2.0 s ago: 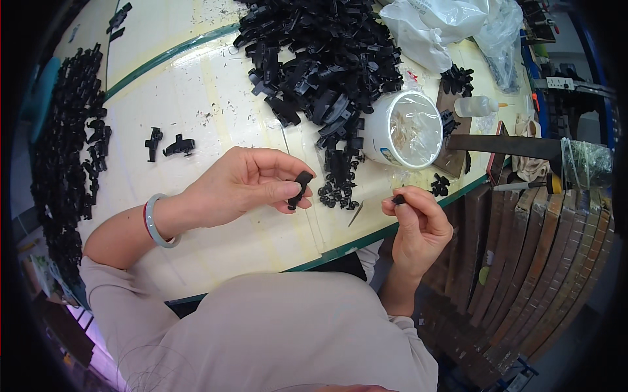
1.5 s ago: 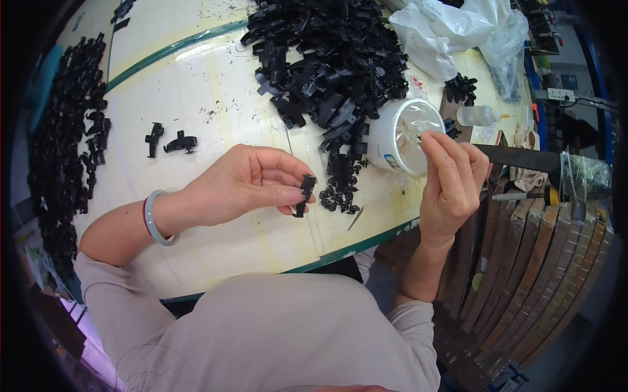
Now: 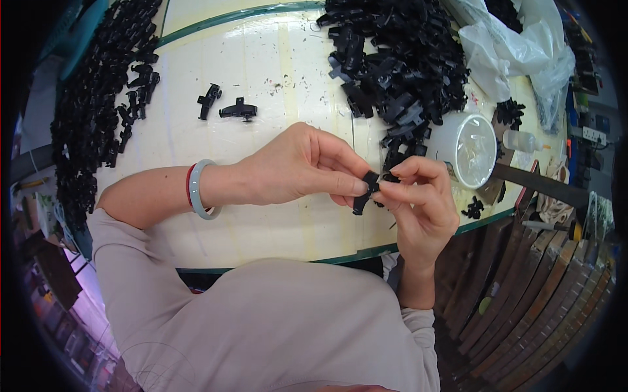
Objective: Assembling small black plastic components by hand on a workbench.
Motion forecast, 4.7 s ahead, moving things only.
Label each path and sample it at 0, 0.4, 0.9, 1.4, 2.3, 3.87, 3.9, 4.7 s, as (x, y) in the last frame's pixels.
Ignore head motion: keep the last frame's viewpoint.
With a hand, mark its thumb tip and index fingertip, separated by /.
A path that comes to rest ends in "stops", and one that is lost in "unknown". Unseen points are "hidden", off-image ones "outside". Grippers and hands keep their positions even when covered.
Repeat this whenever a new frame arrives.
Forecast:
black plastic clip: (365, 193) (262, 113) (257, 108) (251, 103) stops
black plastic clip: hidden hidden (363, 113) (331, 178) (338, 192) (359, 188) (358, 188) (353, 196)
small black plastic peg: (383, 181) (274, 106) (270, 101) (264, 96) stops
small black plastic peg: hidden hidden hidden hidden (417, 226) (394, 188) (388, 188) (364, 192)
left hand: (360, 187)/(367, 180) (258, 117)/(263, 102) (347, 118)/(361, 97) (311, 159)/(323, 162) (334, 204)/(339, 189) (354, 188)/(361, 181) (353, 188)/(360, 181) (348, 197)/(357, 191)
right hand: (371, 196)/(384, 182) (382, 205)/(389, 186) (381, 213)/(388, 195) (383, 228)/(400, 217) (417, 236)/(421, 220) (386, 197)/(401, 187) (381, 197)/(395, 187) (357, 203)/(372, 186)

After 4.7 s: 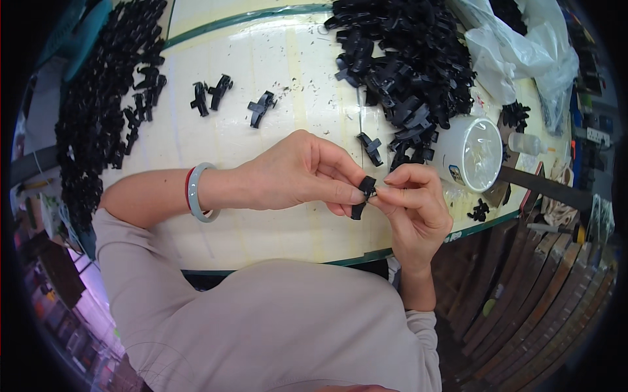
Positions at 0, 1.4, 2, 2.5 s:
black plastic clip: (362, 197) (231, 61) stops
black plastic clip: (370, 148) (368, 168) (374, 174) (380, 171)
small black plastic peg: hidden (410, 212) (479, 202) (475, 154)
left hand: (356, 199)/(365, 192) (353, 167)/(368, 155) (371, 177)/(386, 167) (376, 170)/(387, 162)
right hand: (365, 204)/(380, 187) (413, 218)/(420, 214) (475, 211)/(485, 197) (478, 167)/(485, 152)

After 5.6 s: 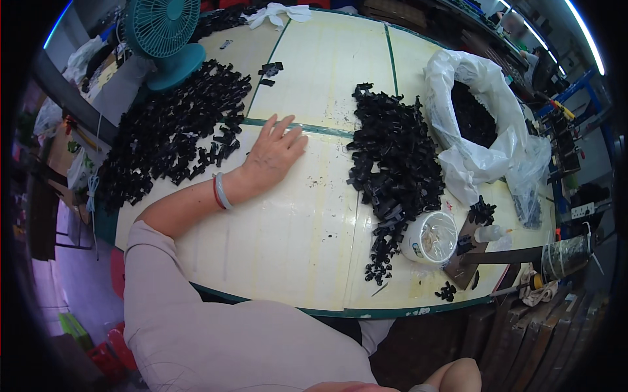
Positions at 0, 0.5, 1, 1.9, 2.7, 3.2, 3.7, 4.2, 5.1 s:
heap of black plastic clips: (394, 162) (394, 162) (392, 162) (393, 174) (381, 186) stops
left hand: (298, 155)/(304, 141) (303, 123)/(313, 106) (407, 85)/(405, 91) (401, 111)/(401, 118) (340, 117)/(347, 110) (275, 174)/(285, 148) (265, 143)/(272, 131) (256, 126)/(264, 114) (304, 177)/(306, 158)

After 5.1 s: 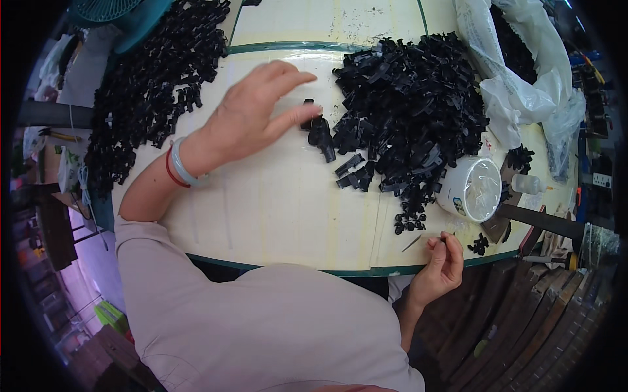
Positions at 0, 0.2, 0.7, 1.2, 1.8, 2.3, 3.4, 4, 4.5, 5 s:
black plastic clip: hidden hidden (323, 127) (309, 117) (353, 220) (362, 209) (377, 245) (377, 236) (382, 236) (375, 243)
small black plastic peg: (443, 239) (444, 243) (436, 238) (436, 240) (424, 240) (430, 246) (481, 189) (451, 234) (408, 234) (483, 192)
left hand: (309, 109)/(309, 83) (311, 154)/(321, 127) (296, 146)/(315, 133) (309, 131)/(319, 116) (331, 223)/(335, 224) (342, 203)/(358, 191) (366, 255)/(395, 240) (378, 233)/(397, 229) (379, 232)/(395, 229) (375, 237)/(386, 236)
right hand: (438, 245)/(446, 235) (438, 247)/(446, 237) (433, 246)/(441, 235) (433, 246)/(441, 234) (427, 243)/(430, 232) (430, 250)/(434, 239) (483, 201)/(488, 189) (441, 239)/(456, 235) (402, 240)/(414, 234) (485, 202)/(490, 193)

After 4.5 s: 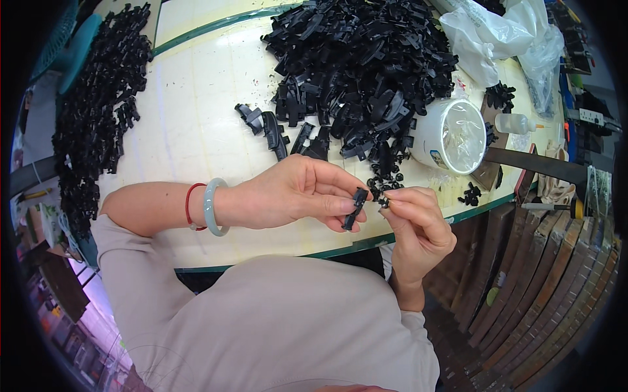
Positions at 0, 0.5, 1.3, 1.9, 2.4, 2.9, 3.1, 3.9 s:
black plastic clip: (354, 209) (349, 217) (358, 214) (355, 213) (345, 216) (157, 113) stops
black plastic clip: (249, 118) (249, 118) (249, 118) (249, 118) (249, 118) (249, 118) (249, 118) (245, 154)
small black plastic peg: (384, 202) (464, 139) (398, 199) (367, 205) (356, 211) hidden hidden hidden
small black plastic peg: hidden hidden hidden hidden hidden (371, 197) (375, 199) (401, 200)
left hand: (349, 206)/(369, 198) (346, 213)/(360, 207) (350, 209)/(367, 201) (349, 211)/(366, 200) (335, 216)/(353, 201) (151, 119)/(150, 105) (159, 110)/(151, 82) (232, 166)/(236, 155)
right hand: (379, 208)/(390, 201) (468, 150)/(473, 140) (395, 203)/(408, 197) (366, 211)/(374, 206) (395, 229)/(411, 203) (371, 204)/(379, 196) (375, 209)/(381, 201) (394, 209)/(413, 207)

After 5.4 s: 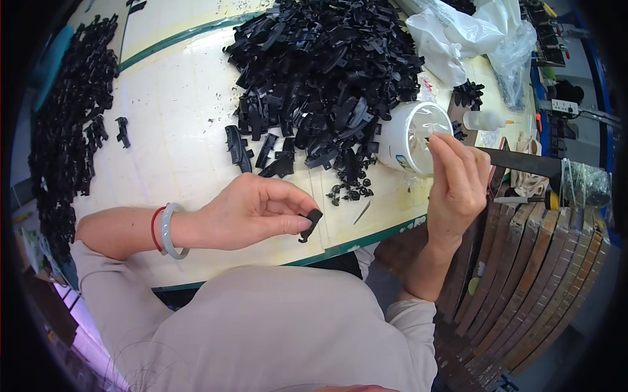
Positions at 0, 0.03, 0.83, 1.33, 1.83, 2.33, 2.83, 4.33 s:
black plastic clip: (310, 224) (310, 225) (316, 217) (313, 217) (181, 164) (147, 137) stops
small black plastic peg: (428, 140) (431, 141) (333, 209) (321, 210) hidden hidden hidden hidden
left hand: (302, 226)/(316, 214) (302, 226)/(315, 213) (307, 215)/(320, 199) (305, 218)/(316, 204) (170, 167)/(176, 145) (135, 152)/(134, 123) (315, 228)/(322, 219) (294, 240)/(279, 239)
right hand: (437, 151)/(439, 139) (438, 152)/(440, 140) (332, 217)/(341, 206) (324, 218)/(326, 205) (389, 213)/(378, 212) (374, 217)/(371, 215) (333, 224)/(336, 214) (354, 203)/(363, 195)

